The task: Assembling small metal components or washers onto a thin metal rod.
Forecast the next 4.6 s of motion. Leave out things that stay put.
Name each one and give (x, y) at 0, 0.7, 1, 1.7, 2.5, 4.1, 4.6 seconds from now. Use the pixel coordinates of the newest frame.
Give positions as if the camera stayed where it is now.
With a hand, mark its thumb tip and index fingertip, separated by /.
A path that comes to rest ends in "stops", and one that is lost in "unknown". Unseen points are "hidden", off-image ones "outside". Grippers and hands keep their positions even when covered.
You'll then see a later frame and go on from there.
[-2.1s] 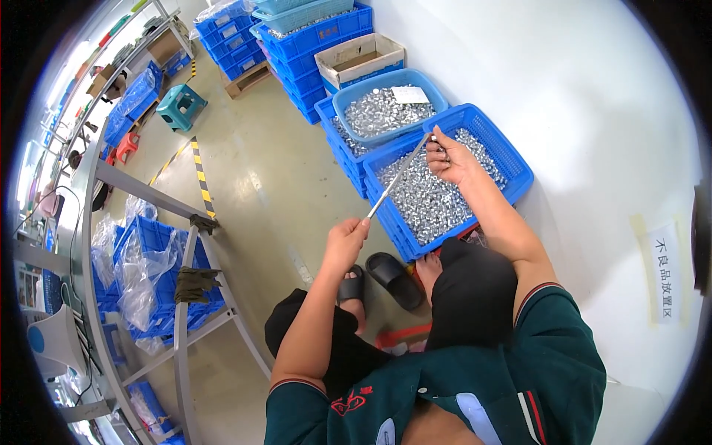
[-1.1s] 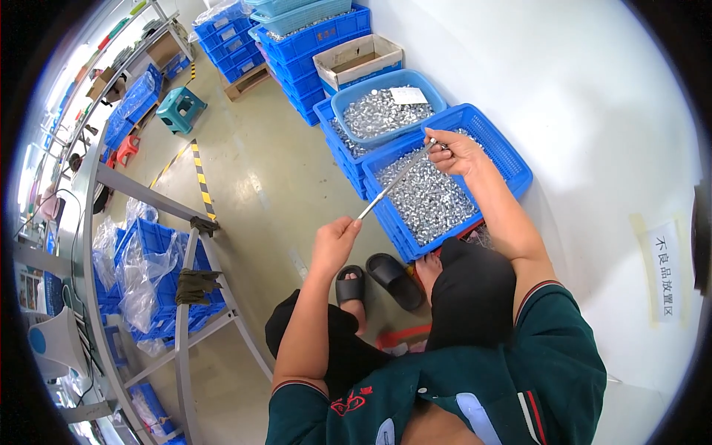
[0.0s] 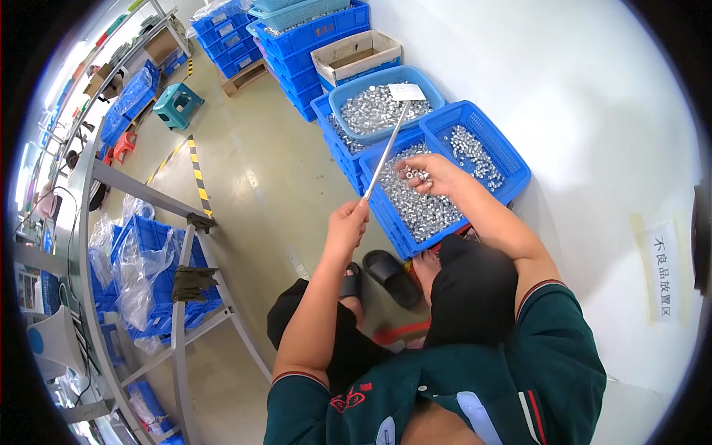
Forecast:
thin metal rod: (386, 154) (392, 177) (387, 175) (385, 163) (390, 179) (386, 161) (382, 168)
handful of small metal washers: (418, 175) (440, 149) (440, 146) (417, 180) (437, 148) (405, 188) (432, 151)
left hand: (364, 201)/(363, 219) (361, 217)/(356, 236) (355, 217)/(351, 235) (361, 206)/(358, 224) (357, 218)/(353, 235) (361, 208)/(359, 226) (355, 210)/(351, 230)
right hand: (407, 162)/(399, 169) (437, 125)/(432, 135) (429, 128)/(431, 132) (401, 176)/(392, 174) (432, 121)/(426, 135) (391, 182)/(386, 189) (427, 135)/(422, 139)

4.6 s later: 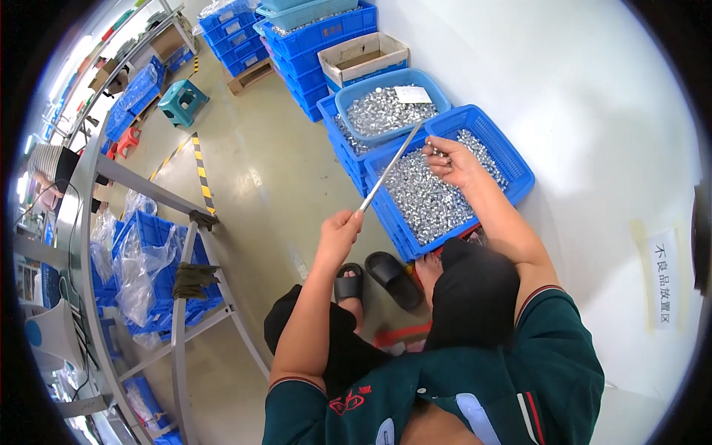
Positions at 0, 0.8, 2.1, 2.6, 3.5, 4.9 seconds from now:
thin metal rod: (388, 170) (400, 179) (389, 167) (402, 177) (388, 163) (396, 174)
handful of small metal washers: (437, 155) (448, 151) (437, 154) (449, 149) (418, 185) (438, 158)
right hand: (433, 138)/(428, 142) (441, 125)/(436, 135) (430, 144)/(421, 145) (445, 123)/(435, 132) (403, 173)/(402, 184) (431, 143)/(425, 144)

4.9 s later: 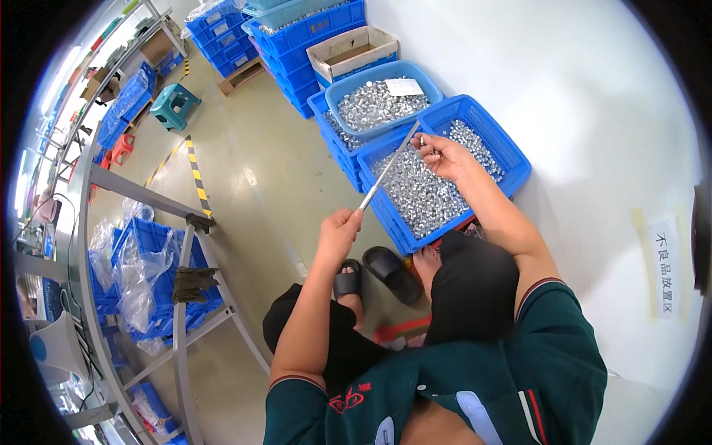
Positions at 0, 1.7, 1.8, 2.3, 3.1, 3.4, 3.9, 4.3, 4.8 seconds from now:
handful of small metal washers: (432, 150) (430, 147) (432, 146) (441, 142) (435, 145) (441, 140) (439, 134) (419, 154) (418, 157)
right hand: (424, 136)/(418, 137) (423, 133)/(416, 138) (426, 130)/(418, 135) (427, 127)/(429, 128) (429, 122)/(420, 131) (436, 116)/(427, 127) (431, 113)/(425, 125) (406, 137)/(403, 150) (417, 144)/(409, 145)

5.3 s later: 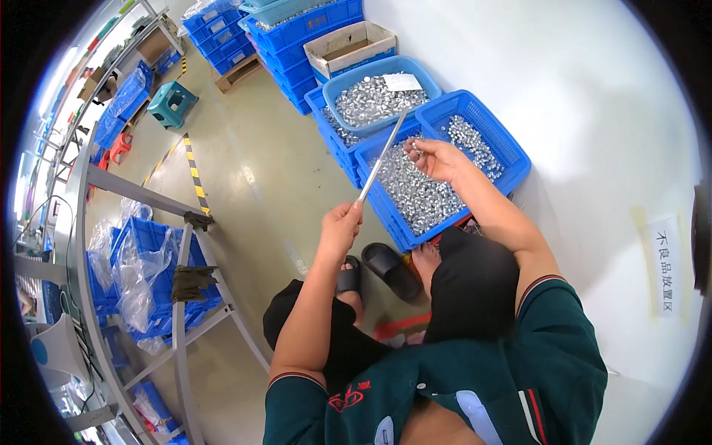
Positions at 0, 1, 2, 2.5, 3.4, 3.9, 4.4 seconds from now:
thin metal rod: (382, 158) (394, 170) (391, 164) (394, 168) (388, 161) (403, 167) (395, 170)
handful of small metal washers: (421, 152) (441, 133) (433, 141) (438, 137) (429, 142) (447, 135) (428, 143)
left hand: (359, 202)/(357, 221) (363, 210)/(359, 228) (361, 206)/(358, 225) (365, 209)/(360, 227) (360, 204)/(357, 224) (369, 209)/(365, 226) (375, 201)/(373, 215)
right hand: (418, 140)/(411, 142) (431, 120)/(431, 121) (428, 120)/(423, 133) (434, 113)/(431, 125) (425, 126)/(419, 132) (441, 112)/(433, 123) (419, 130)/(412, 142)

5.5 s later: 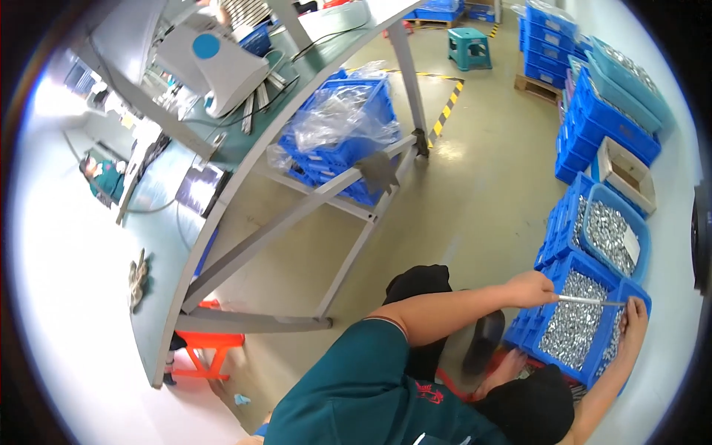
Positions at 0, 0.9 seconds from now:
thin metal rod: (587, 300) (600, 274)
left hand: (555, 299)/(542, 300) (563, 283)/(549, 293)
right hand: (631, 299)/(628, 299) (548, 322)/(556, 305)

